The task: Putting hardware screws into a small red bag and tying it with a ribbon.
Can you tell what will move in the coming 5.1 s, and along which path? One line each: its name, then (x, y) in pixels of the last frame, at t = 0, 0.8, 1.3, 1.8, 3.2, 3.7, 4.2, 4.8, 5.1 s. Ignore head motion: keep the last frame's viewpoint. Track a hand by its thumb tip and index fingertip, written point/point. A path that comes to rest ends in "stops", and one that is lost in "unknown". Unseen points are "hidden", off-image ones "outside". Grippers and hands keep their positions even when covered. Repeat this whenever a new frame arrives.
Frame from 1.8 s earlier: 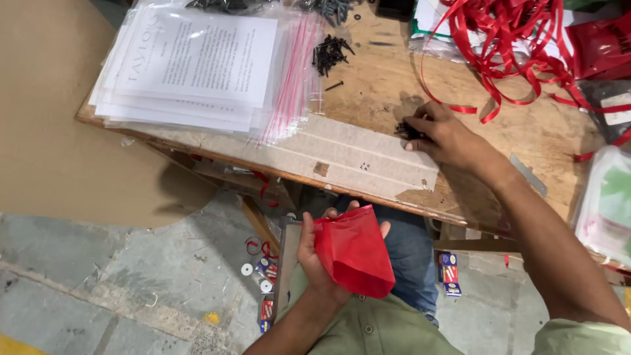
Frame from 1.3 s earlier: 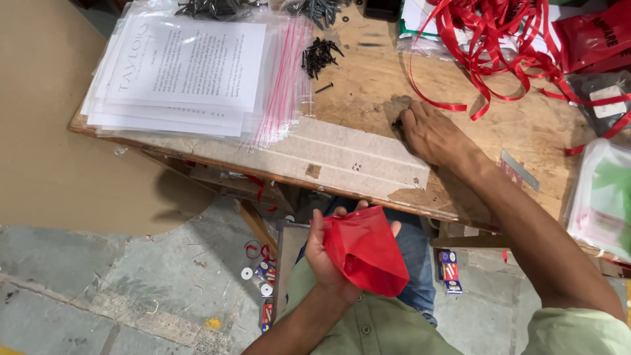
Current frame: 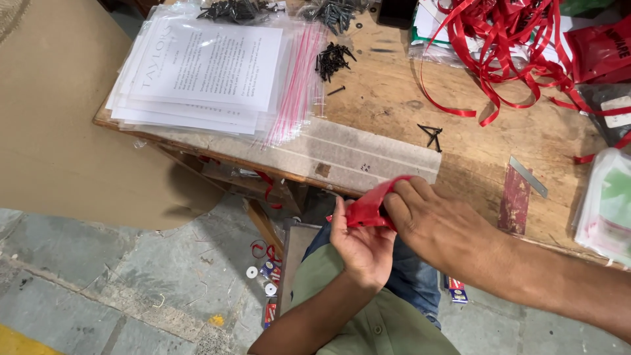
small red HARDWARE bag: (373, 207) (383, 217) (385, 220) (386, 221) (397, 229) (423, 217) (458, 195) (457, 148) (445, 128)
left hand: (336, 203)/(361, 204) (336, 204)/(364, 194) (339, 205)/(369, 195) (340, 206)/(376, 196) (343, 203)/(375, 204) (420, 243)/(403, 198) (421, 186)/(431, 163) (432, 140)/(447, 117) (430, 133)/(428, 112)
right hand: (415, 227)/(401, 205) (446, 150)/(420, 130) (434, 140)/(433, 119) (443, 143)/(441, 131) (428, 283)/(407, 235) (455, 221)/(462, 207) (454, 195)/(446, 169) (455, 154)/(444, 136) (439, 155)/(432, 139)

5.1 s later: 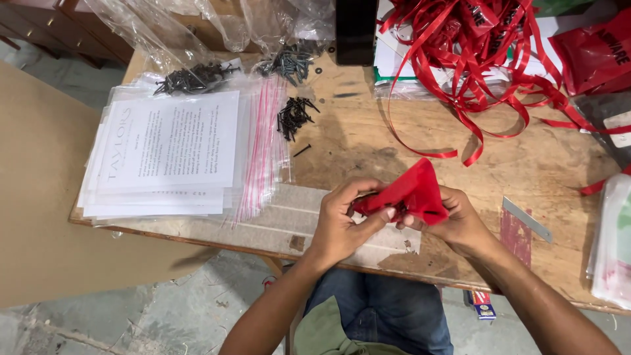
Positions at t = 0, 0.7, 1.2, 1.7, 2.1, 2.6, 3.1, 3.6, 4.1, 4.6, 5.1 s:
small red HARDWARE bag: (409, 195) (421, 172) (421, 169) (423, 172) (413, 178) (415, 180) (407, 182) (405, 173) (408, 172) (404, 184) (407, 179)
left hand: (389, 211)/(383, 187) (397, 216)/(394, 170) (384, 210)/(383, 180) (383, 198)/(379, 192) (374, 184)/(371, 178) (382, 202)/(382, 182) (381, 191)/(368, 203) (367, 170)/(360, 146) (387, 180)/(384, 161) (382, 173)/(378, 167) (394, 190)/(393, 168)
right hand: (409, 222)/(401, 201) (443, 172)/(421, 177) (443, 172)/(424, 176) (441, 181)/(416, 185) (439, 185)/(412, 187) (442, 183)/(416, 182) (420, 192)/(409, 181) (448, 172)/(455, 160) (434, 178)/(439, 158) (433, 178)/(442, 175) (433, 181)/(436, 164)

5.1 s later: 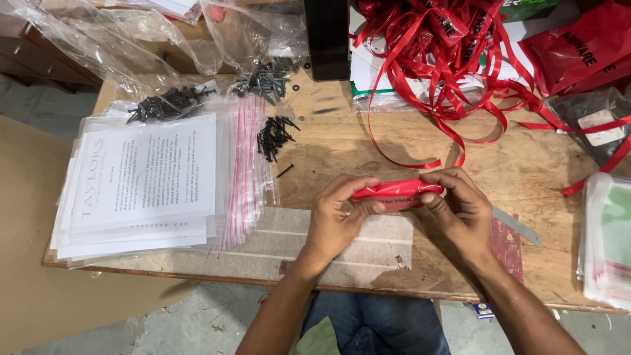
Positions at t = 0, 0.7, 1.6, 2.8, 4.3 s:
small red HARDWARE bag: (395, 193) (392, 201) (388, 205) (387, 207) (396, 217)
left hand: (383, 205)/(380, 183) (378, 198)/(373, 190) (379, 203)/(373, 193) (381, 204)/(380, 192) (393, 231)/(377, 188)
right hand: (421, 193)/(423, 177) (418, 195)/(423, 186) (417, 196)/(416, 189) (406, 211)/(404, 192) (405, 198)/(403, 205)

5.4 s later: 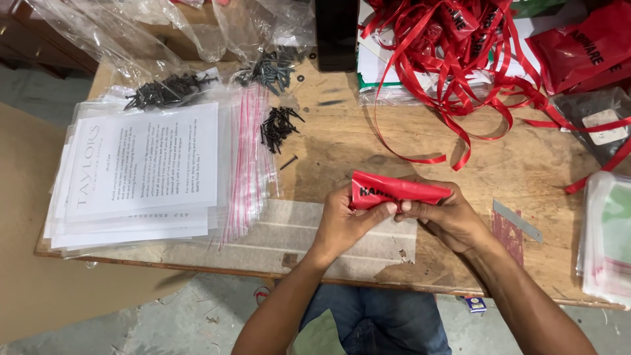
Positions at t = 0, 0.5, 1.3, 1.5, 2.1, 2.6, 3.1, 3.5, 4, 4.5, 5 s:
left hand: (392, 209)/(387, 199) (388, 203)/(388, 194) (385, 198)/(366, 161) (387, 193)/(383, 171) (384, 195)/(379, 173) (380, 190)/(374, 182) (376, 194)/(379, 180) (382, 194)/(373, 178) (373, 190)/(370, 180) (384, 202)/(378, 182) (381, 196)/(370, 186)
right hand: (406, 206)/(398, 195) (405, 206)/(400, 181) (410, 198)/(410, 177) (418, 193)/(420, 171) (414, 192)/(420, 167) (415, 195)/(420, 187) (419, 194)/(419, 178) (416, 190)/(416, 179) (414, 193)/(419, 182) (409, 199)/(412, 181) (410, 196)/(414, 183)

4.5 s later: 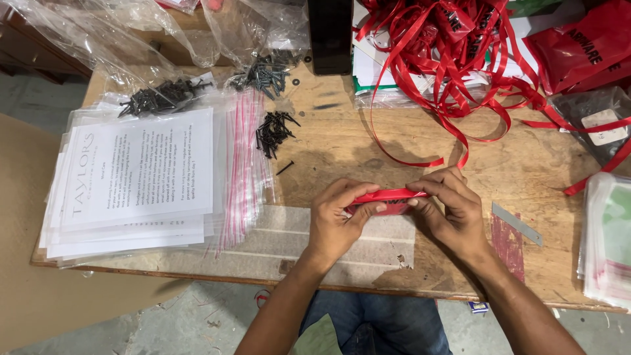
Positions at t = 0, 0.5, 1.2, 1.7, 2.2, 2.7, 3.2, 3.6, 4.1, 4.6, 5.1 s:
small red HARDWARE bag: (388, 200) (391, 203) (392, 200) (395, 204) (393, 197) (387, 206) (392, 213) (392, 204) (391, 210) (392, 212) (388, 203)
left hand: (384, 206)/(378, 185) (381, 199)/(370, 190) (382, 203)/(378, 190) (382, 197)/(377, 193) (386, 207)/(380, 200) (377, 205)/(372, 201) (385, 207)/(373, 207) (389, 211)/(385, 182) (383, 216)/(379, 214) (378, 213)/(373, 212) (371, 207)/(369, 205)
right hand: (410, 202)/(412, 184) (410, 198)/(414, 186) (412, 202)/(412, 187) (403, 206)/(411, 192) (400, 214)/(403, 201) (392, 203)/(396, 188) (399, 200)/(402, 196) (409, 199)/(410, 197) (417, 213)/(414, 194) (410, 223)/(411, 203) (412, 220)/(415, 181)

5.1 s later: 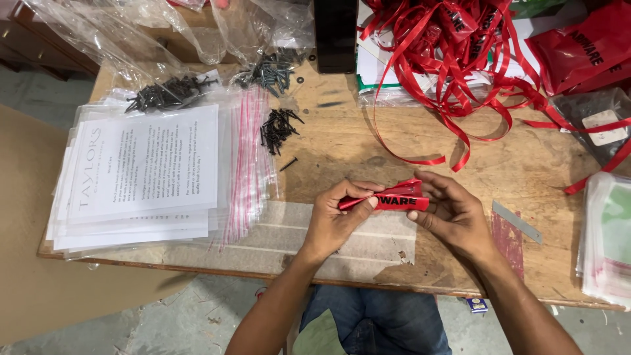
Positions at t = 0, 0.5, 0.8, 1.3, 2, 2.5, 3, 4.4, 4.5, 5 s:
small red HARDWARE bag: (388, 198) (392, 198) (392, 199) (389, 206) (391, 210) (389, 214) (355, 237) outside outside (309, 343)
red ribbon: hidden hidden hidden hidden hidden hidden hidden (244, 275) (235, 291) (262, 318)
left hand: (372, 202)/(369, 199) (378, 207)/(374, 203) (378, 207)/(373, 204) (388, 211)/(386, 200) (385, 215)/(380, 208) (396, 225)/(397, 199) (348, 242)/(348, 232) outside/(212, 344) outside/(247, 333) (290, 344)/(300, 332)
right hand: (413, 215)/(416, 176) (422, 210)/(426, 189) (411, 216)/(424, 185) (405, 217)/(405, 210) (401, 222)/(398, 199) (404, 218)/(399, 208) (413, 206)/(411, 190) (254, 309)/(254, 301) (263, 325)/(262, 313) outside

